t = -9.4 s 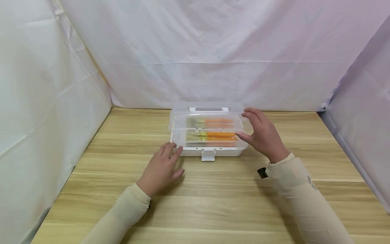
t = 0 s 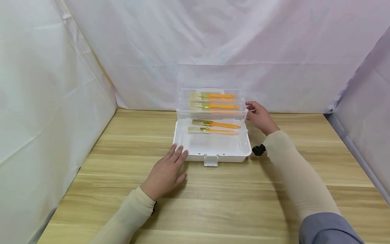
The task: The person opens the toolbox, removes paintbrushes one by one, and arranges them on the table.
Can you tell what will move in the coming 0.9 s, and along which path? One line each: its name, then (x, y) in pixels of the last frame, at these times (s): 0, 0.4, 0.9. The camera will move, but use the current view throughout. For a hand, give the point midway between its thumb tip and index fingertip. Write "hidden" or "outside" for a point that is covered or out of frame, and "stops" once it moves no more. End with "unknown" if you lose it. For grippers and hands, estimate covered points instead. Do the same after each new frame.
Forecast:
right hand: (245, 107) (244, 121) (245, 125)

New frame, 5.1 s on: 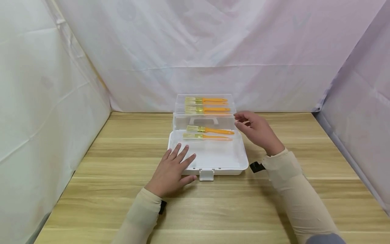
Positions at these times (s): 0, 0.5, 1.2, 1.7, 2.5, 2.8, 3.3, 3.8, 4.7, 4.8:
right hand: (235, 119) (227, 121) (221, 121) (216, 123) (214, 127) (213, 128) (212, 131) (213, 130) (216, 127) (216, 126)

